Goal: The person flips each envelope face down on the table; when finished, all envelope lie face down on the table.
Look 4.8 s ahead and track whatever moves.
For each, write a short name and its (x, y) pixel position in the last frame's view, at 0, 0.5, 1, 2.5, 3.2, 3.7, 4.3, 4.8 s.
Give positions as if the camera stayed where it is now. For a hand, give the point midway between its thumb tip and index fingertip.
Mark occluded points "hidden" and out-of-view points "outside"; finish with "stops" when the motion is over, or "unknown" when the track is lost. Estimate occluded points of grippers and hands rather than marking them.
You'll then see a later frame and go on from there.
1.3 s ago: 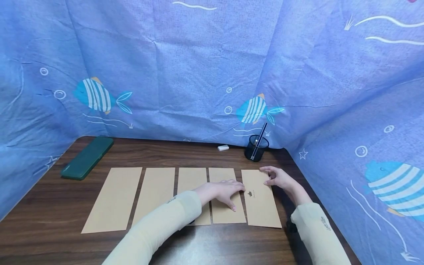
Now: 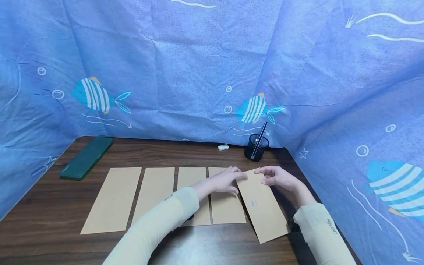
brown envelope with a logo: (262, 203) (259, 204) (254, 201) (247, 191) (261, 187) (263, 189) (260, 192) (258, 193)
left hand: (244, 187) (241, 185) (236, 179) (233, 164) (234, 171) (228, 188) (238, 198) (241, 201)
right hand: (259, 179) (257, 180) (259, 180) (249, 189) (265, 182) (268, 184) (265, 190) (263, 191)

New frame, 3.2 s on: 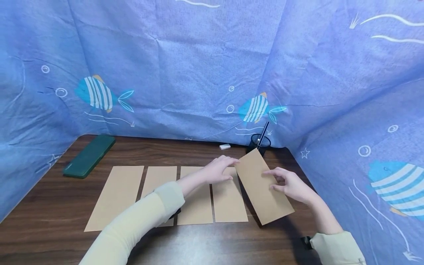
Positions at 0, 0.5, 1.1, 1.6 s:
left hand: (236, 171) (230, 187) (240, 197) (243, 200)
right hand: (267, 182) (270, 184) (267, 189) (265, 190)

